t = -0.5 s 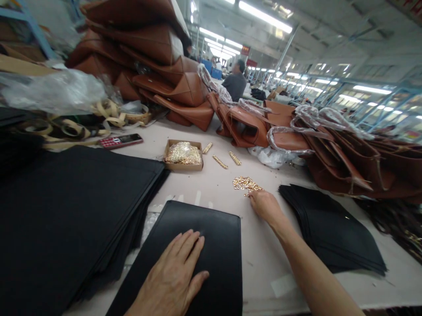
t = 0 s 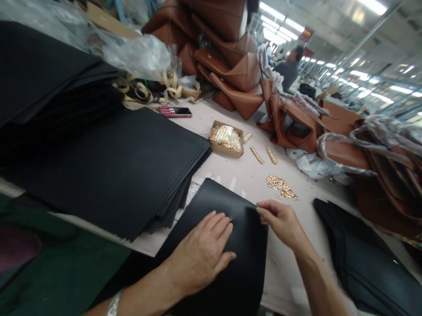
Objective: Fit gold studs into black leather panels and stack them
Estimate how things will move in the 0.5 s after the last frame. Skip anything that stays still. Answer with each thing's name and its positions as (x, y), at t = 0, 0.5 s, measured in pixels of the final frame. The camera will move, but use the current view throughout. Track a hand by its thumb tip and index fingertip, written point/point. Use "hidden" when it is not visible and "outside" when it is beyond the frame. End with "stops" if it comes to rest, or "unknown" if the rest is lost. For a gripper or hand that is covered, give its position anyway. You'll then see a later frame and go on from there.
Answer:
small gold stud: (256, 208) (228, 220)
right hand: (258, 207)/(255, 206) (233, 221)/(229, 227)

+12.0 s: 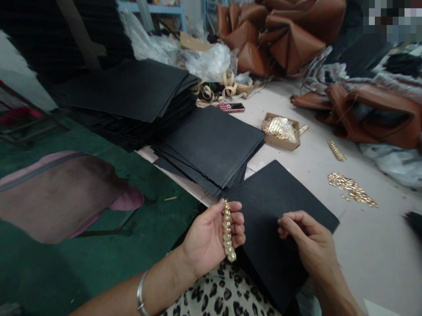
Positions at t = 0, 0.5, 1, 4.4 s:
black leather panel: (277, 224) (277, 224) (277, 224) (258, 220)
strip of gold studs: (228, 231) (236, 230) (238, 239) hidden
left hand: (224, 201)/(239, 206) (236, 205)/(247, 202) (241, 211)/(252, 215) unknown
right hand: (279, 219)/(280, 223) (249, 254)/(238, 242) (239, 272)/(225, 253) (287, 205)/(285, 206)

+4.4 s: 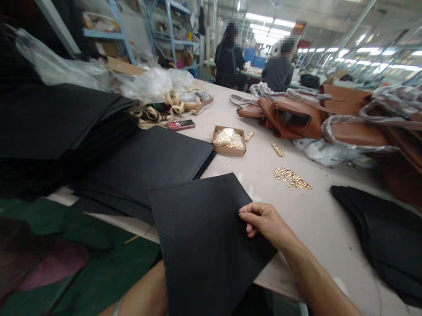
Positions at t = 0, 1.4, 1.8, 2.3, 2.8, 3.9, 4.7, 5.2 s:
black leather panel: (208, 241) (237, 228) (235, 226) (229, 241) (220, 239) (216, 231) (244, 218) outside
strip of gold studs: hidden (243, 239) (240, 242) (239, 250) (241, 253) (242, 255) hidden hidden
small gold stud: hidden hidden hidden (287, 186) (246, 214) (243, 217) (248, 209) outside

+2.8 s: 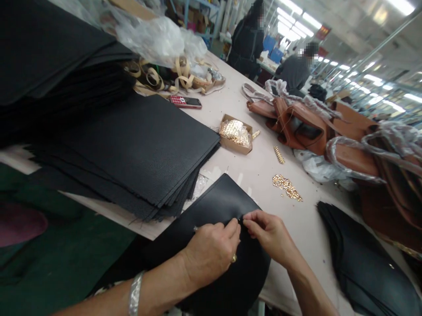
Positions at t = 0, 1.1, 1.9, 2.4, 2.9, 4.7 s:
black leather panel: (218, 246) (215, 235) (246, 226) outside (417, 297) hidden
strip of gold studs: (233, 258) (233, 261) hidden hidden (215, 256) hidden
small gold stud: (242, 219) (238, 220) (248, 215) (417, 259) hidden hidden
right hand: (246, 220)/(243, 222) (239, 219)/(243, 221) (258, 284)/(260, 242) (415, 279)/(414, 272) unknown

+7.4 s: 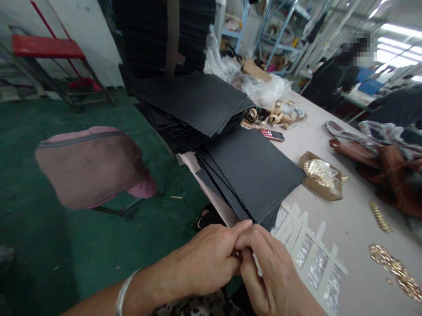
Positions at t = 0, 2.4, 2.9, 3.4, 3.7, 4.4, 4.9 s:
black leather panel: (254, 171) (252, 237) (275, 230) (315, 281) (312, 274) (322, 305) (319, 299)
strip of gold studs: (238, 255) hidden hidden hidden hidden (269, 250) (268, 250)
small gold stud: hidden hidden hidden hidden (388, 271) (334, 269) (314, 261)
right hand: (250, 254)/(238, 257) (297, 252)/(298, 250) (321, 253)/(317, 251) (366, 267)/(357, 257) (399, 280)/(383, 273) (339, 273)/(332, 271) (320, 265)/(316, 269)

